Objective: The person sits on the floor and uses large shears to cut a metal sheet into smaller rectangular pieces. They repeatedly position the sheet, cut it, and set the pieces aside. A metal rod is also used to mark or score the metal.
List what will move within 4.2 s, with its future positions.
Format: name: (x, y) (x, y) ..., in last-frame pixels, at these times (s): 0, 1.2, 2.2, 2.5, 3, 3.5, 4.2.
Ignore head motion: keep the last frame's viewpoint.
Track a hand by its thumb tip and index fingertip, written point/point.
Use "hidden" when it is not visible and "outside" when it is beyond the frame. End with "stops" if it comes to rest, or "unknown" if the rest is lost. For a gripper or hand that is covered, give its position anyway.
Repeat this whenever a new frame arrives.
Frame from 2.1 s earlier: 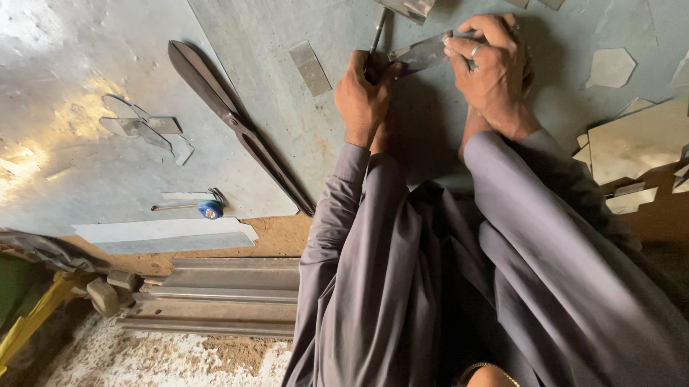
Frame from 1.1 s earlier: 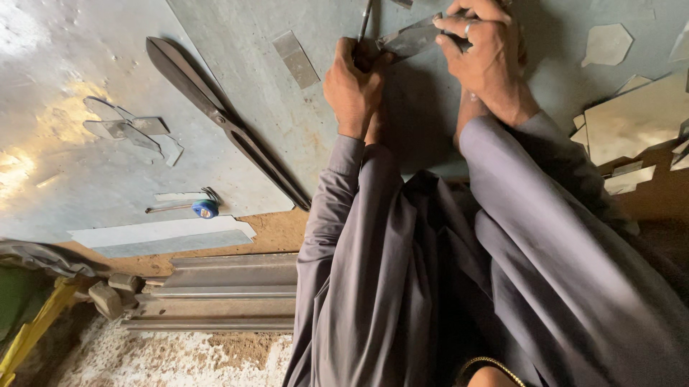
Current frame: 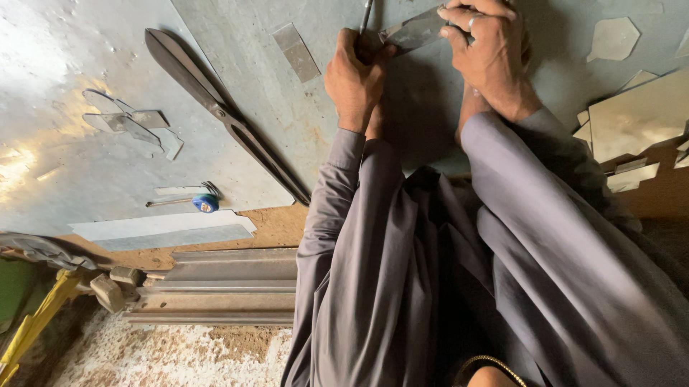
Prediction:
thin metal scribing rod: (365, 19) (369, 19) (370, 12) (370, 12) (370, 13) (355, 14) (316, 24)
small rectangular metal piece: (413, 37) (416, 37) (426, 21) (426, 20) (426, 20) (413, 26) (429, 21)
left hand: (393, 47)/(364, 47) (390, 49)/(365, 38) (393, 46)/(369, 42) (393, 45)/(369, 42) (396, 47)/(370, 45) (372, 28)/(360, 38) outside/(349, 32)
right hand: (445, 36)/(443, 18) (451, 39)/(445, 21) (416, 57)/(422, 31) (418, 60)/(422, 30) (419, 60)/(420, 33) (431, 67)/(416, 27) (408, 71)/(403, 40)

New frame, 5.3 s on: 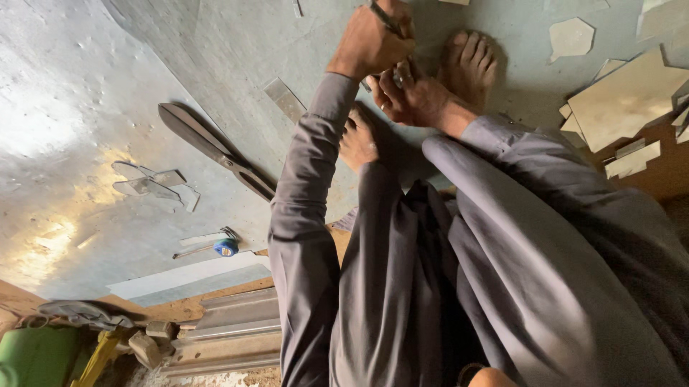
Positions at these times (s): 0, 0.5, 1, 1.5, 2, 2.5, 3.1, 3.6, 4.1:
thin metal scribing rod: (386, 18) (389, 19) (394, 21) (392, 23) (364, 27) (335, 93) (368, 138) (363, 142) (362, 141)
left hand: (404, 42)/(402, 36) (404, 41)/(402, 34) (405, 43)/(404, 35) (405, 43)/(402, 40) (396, 44)/(387, 39) (372, 69)/(368, 65) (377, 108)/(376, 102) (372, 100)/(366, 98) (372, 99)/(365, 94)
right hand: (378, 92)/(376, 76) (376, 91)/(373, 73) (379, 92)/(377, 75) (380, 93)/(384, 77) (381, 94)/(380, 78) (386, 98)/(382, 78) (387, 91)/(379, 73) (392, 89)/(378, 73) (394, 86)/(376, 72)

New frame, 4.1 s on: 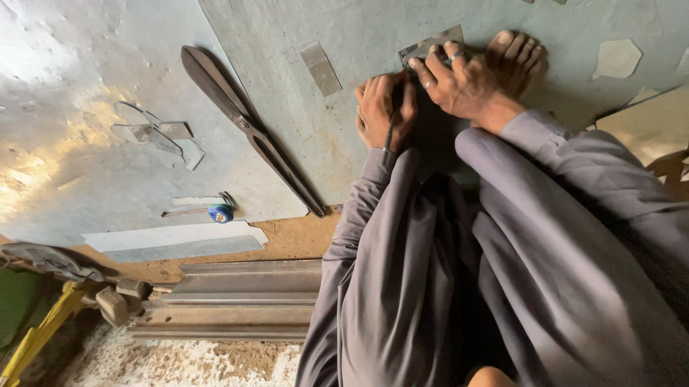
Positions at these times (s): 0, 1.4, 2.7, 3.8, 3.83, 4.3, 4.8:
thin metal scribing rod: (391, 125) (449, 100) (440, 107) (377, 104) (373, 105) (295, 86) (366, 66)
oval metal template: (431, 51) (414, 45) (428, 45) (418, 46) (419, 49) (427, 32) outside
small rectangular metal piece: (431, 45) (431, 45) (431, 45) (431, 45) (431, 45) (431, 45) (447, 36)
left hand: (409, 83)/(402, 77) (443, 60)/(444, 50) (454, 71)/(445, 61) (392, 74)/(387, 74) (389, 74)/(385, 75) (319, 106)/(313, 115) (431, 58)/(420, 28)
right hand: (429, 74)/(414, 57) (426, 94)/(421, 94) (414, 78)/(407, 78) (421, 65)/(415, 68) (422, 64)/(416, 67) (443, 38)/(448, 29) outside

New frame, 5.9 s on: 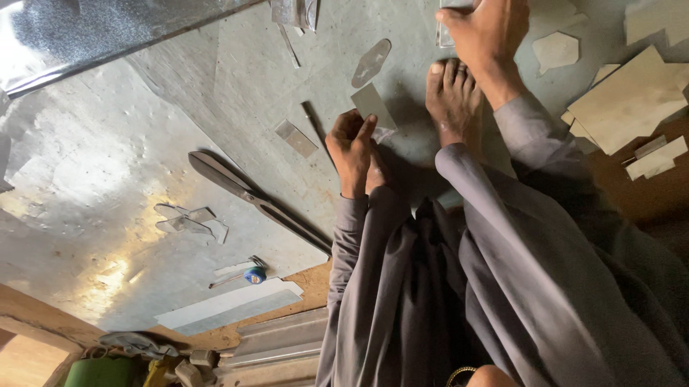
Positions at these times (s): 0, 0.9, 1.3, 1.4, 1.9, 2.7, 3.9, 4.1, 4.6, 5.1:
small rectangular metal piece: (372, 111) (384, 106) (404, 112) (408, 109) (408, 121) (398, 119) (389, 107) (389, 115) (390, 123) (389, 126)
stack of rectangular metal pieces: (451, 24) (432, 17) (405, 83) (407, 84) (410, 114) (401, 113) (394, 105) (395, 113) (394, 121) (395, 124)
left hand: (372, 117)/(366, 115) (386, 112)/(377, 109) (405, 106)/(389, 94) (411, 109)/(386, 92) (416, 148)/(386, 91) (417, 147)/(371, 96) (391, 133)/(384, 123) (385, 134)/(371, 106) (390, 142)/(375, 114) (398, 147)/(374, 114)
right hand: (444, 16)/(471, 6) (425, 31)/(445, 2) (411, 72)/(422, 81) (407, 87)/(422, 77) (421, 120)/(421, 112) (407, 104)/(403, 100) (397, 109)/(400, 108) (397, 116)/(401, 112) (401, 124)/(426, 129) (401, 126)/(400, 114)

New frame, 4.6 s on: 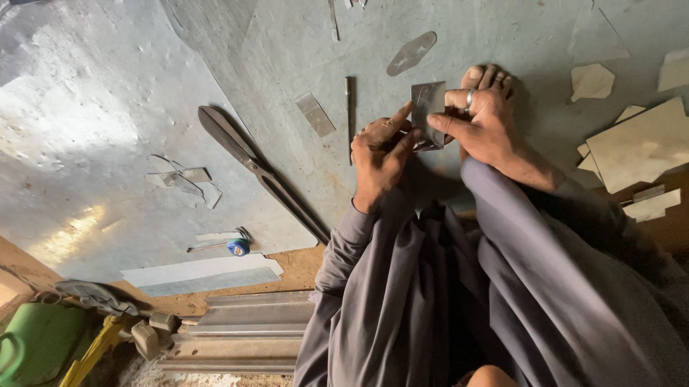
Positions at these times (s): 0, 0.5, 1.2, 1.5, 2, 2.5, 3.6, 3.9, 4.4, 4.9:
small rectangular metal piece: (428, 114) (432, 116) (431, 121) (435, 117) (458, 76) (477, 32) (446, 111) (477, 72) (498, 20) (455, 102)
stack of rectangular metal pieces: (428, 114) (432, 116) (431, 121) (435, 117) (458, 76) (477, 32) (446, 111) (477, 72) (498, 20) (455, 102)
left hand: (418, 134)/(411, 103) (428, 141)/(411, 102) (430, 161)/(410, 109) (432, 154)/(411, 107) (412, 131)/(400, 104) (411, 135)/(406, 116) (431, 158)/(425, 110) (441, 153)/(426, 110) (434, 145)/(425, 120) (459, 147)/(436, 90)
right hand: (433, 119)/(456, 128) (437, 119)/(438, 107) (439, 135)/(441, 112) (444, 128)/(445, 112) (472, 89)/(472, 64) (488, 49)/(492, 24) (455, 122)/(458, 92) (487, 88)/(494, 55) (504, 45)/(508, 13) (466, 117)/(468, 86)

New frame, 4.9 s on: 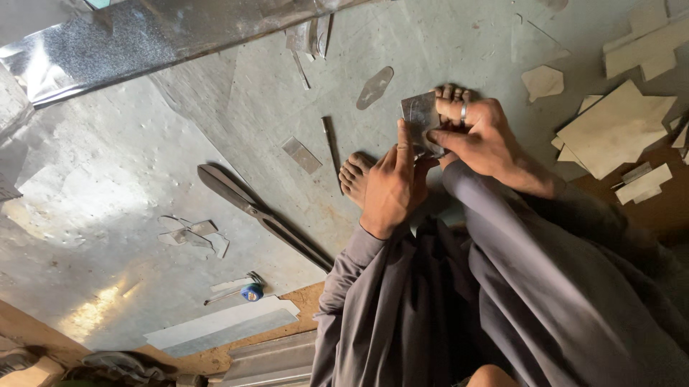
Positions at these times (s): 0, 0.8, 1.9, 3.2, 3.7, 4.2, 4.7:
oval metal template: (375, 87) (375, 87) (375, 87) (375, 87) (402, 99) (380, 139) (426, 148)
small rectangular metal piece: (421, 124) (513, 128) (649, 110) hidden hidden hidden hidden
stack of rectangular metal pieces: (421, 124) (513, 128) (649, 110) hidden hidden hidden hidden
left hand: (434, 161)/(400, 116) (499, 144)/(496, 134) (482, 140)/(474, 132) (410, 137)/(401, 130) (401, 114)/(396, 98) (376, 149)/(369, 132) (433, 164)/(425, 147)
right hand: (433, 134)/(428, 108) (521, 148)/(531, 121) (673, 115)/(675, 109) outside (473, 361)/(478, 344) (450, 142)/(446, 127) (438, 129)/(434, 126)

